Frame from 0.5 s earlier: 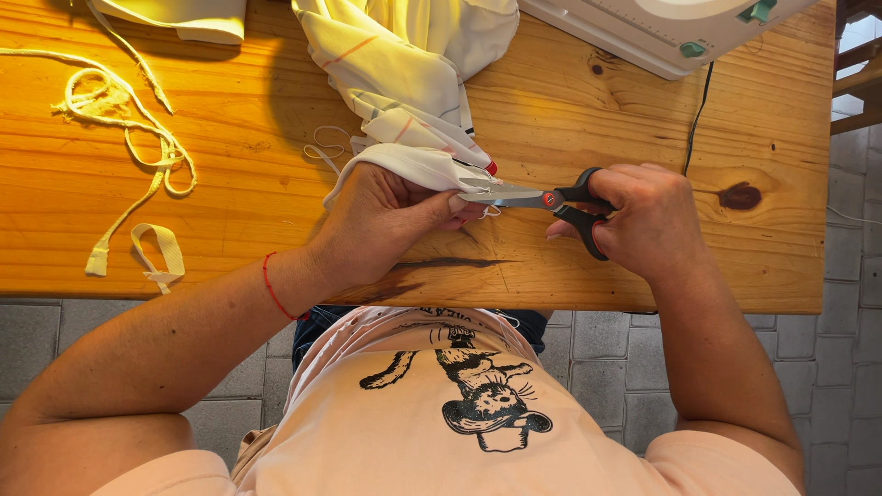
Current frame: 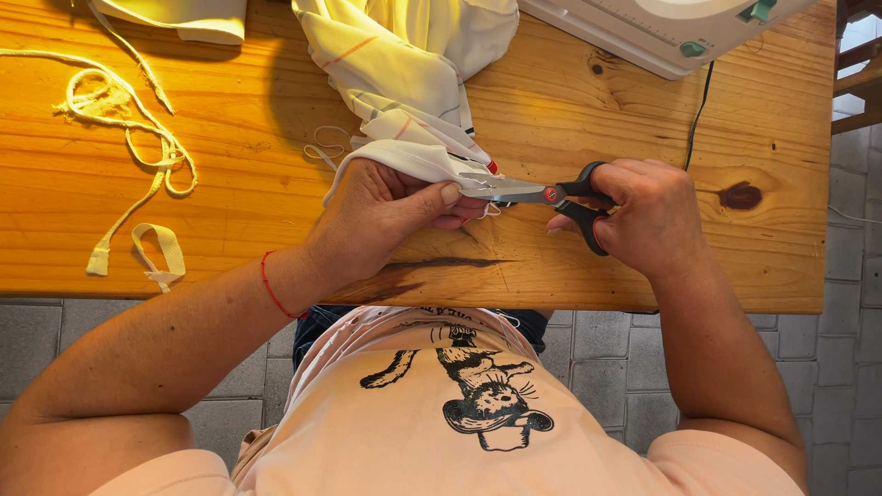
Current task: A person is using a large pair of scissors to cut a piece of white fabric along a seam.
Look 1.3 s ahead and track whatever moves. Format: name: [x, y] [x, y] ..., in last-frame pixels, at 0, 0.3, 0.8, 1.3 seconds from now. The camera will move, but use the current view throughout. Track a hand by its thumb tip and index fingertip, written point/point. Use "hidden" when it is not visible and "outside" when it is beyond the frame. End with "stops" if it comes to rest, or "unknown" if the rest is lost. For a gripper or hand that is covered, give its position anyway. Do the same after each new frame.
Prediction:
left hand: [464, 189]/[477, 182] [467, 191]/[480, 185] [468, 190]/[481, 181] [478, 197]/[485, 212]

